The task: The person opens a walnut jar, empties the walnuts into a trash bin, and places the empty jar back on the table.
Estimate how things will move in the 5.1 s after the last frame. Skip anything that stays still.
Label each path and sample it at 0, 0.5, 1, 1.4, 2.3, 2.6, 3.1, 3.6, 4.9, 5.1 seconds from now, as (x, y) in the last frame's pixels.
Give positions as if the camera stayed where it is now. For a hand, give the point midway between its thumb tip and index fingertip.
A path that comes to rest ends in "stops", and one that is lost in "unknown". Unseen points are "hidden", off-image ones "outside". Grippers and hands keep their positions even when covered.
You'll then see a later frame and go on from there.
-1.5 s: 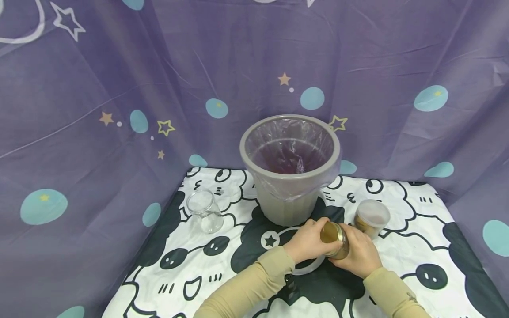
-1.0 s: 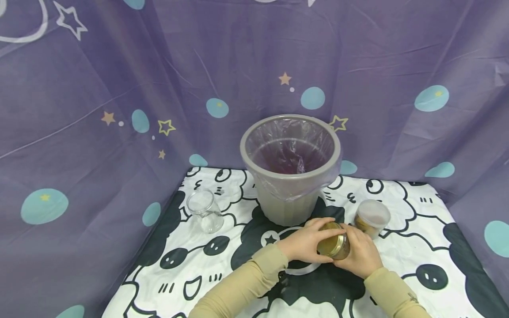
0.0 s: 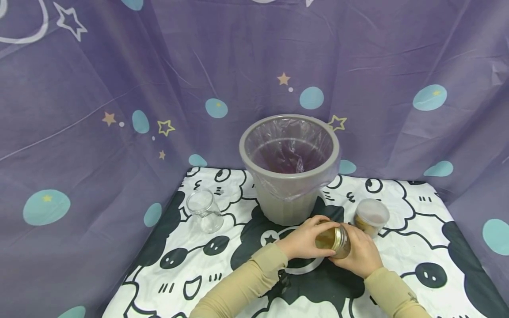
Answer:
gold metal jar lid: (328, 238) (321, 239) (303, 238) (294, 242) (297, 245) (292, 245) (284, 249) (280, 251) stops
left hand: (332, 240) (324, 239) (307, 237) (298, 241) (299, 246) (294, 245) (284, 245) (277, 251) (273, 241) (266, 231)

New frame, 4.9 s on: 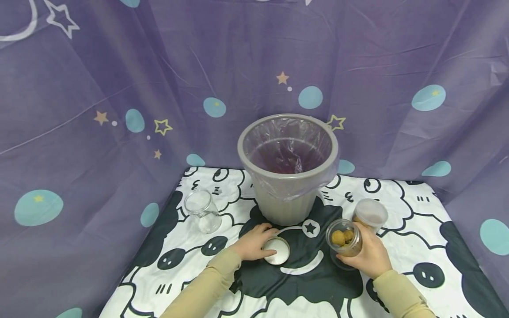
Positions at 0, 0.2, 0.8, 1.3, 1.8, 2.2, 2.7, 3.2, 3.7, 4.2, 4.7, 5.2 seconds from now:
clear glass jar: (344, 238) (344, 238) (347, 239) (349, 239) (347, 238) (348, 238) (351, 230) (364, 199) (371, 170) (363, 149) (351, 138) (339, 139)
bunch of walnuts: (342, 238) (342, 237) (345, 237) (346, 237) (345, 237) (345, 237) (349, 230) (362, 198) (368, 169) (360, 149) (348, 140) (335, 144)
left hand: (272, 241) (265, 232) (230, 188) (225, 164) (245, 157) (255, 163) (256, 167) (257, 168) unknown
right hand: (338, 240) (339, 240) (341, 241) (343, 240) (341, 240) (342, 240) (346, 232) (360, 202) (367, 172) (359, 153) (348, 141) (336, 139)

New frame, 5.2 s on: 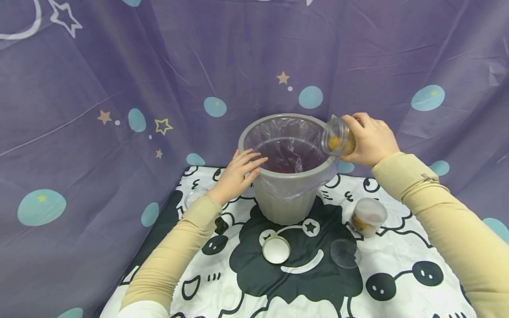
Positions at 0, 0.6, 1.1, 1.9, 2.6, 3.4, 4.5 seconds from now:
clear glass jar: (339, 138) (333, 139) (331, 141) (330, 142) (327, 144) (326, 144) (352, 141)
bunch of walnuts: (336, 143) (329, 145) (325, 148) (329, 149) (325, 150) hidden hidden
right hand: (337, 138) (330, 139) (327, 140) (325, 142) (318, 138) (316, 134) (351, 142)

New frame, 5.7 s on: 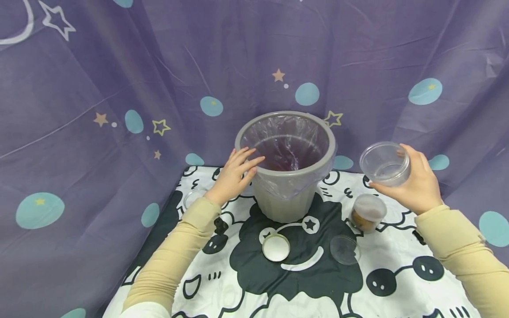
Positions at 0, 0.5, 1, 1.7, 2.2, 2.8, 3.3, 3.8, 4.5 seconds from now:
clear glass jar: (386, 164) (405, 182) (418, 195) (417, 209) (416, 217) (418, 224) (414, 226) (417, 229) (421, 234)
right hand: (382, 166) (399, 183) (412, 196) (412, 210) (413, 218) (414, 225) (412, 229) (417, 228) (425, 235)

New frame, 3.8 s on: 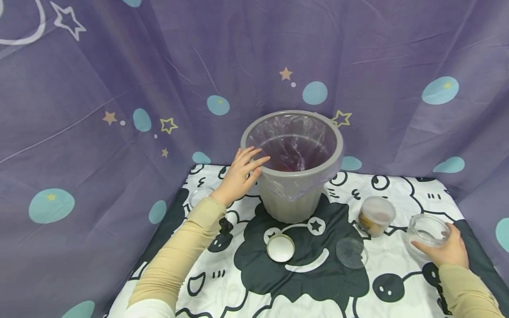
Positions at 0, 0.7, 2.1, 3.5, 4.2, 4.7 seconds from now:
right hand: (427, 232) (436, 240) (439, 233) (376, 238) (379, 232) (379, 226)

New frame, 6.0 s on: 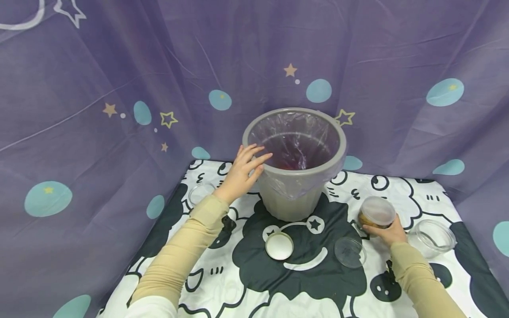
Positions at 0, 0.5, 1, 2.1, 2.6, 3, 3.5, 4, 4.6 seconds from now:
right hand: (369, 220) (370, 219) (372, 219) (376, 211) (377, 217) (377, 219) (377, 218) (377, 218) (365, 220)

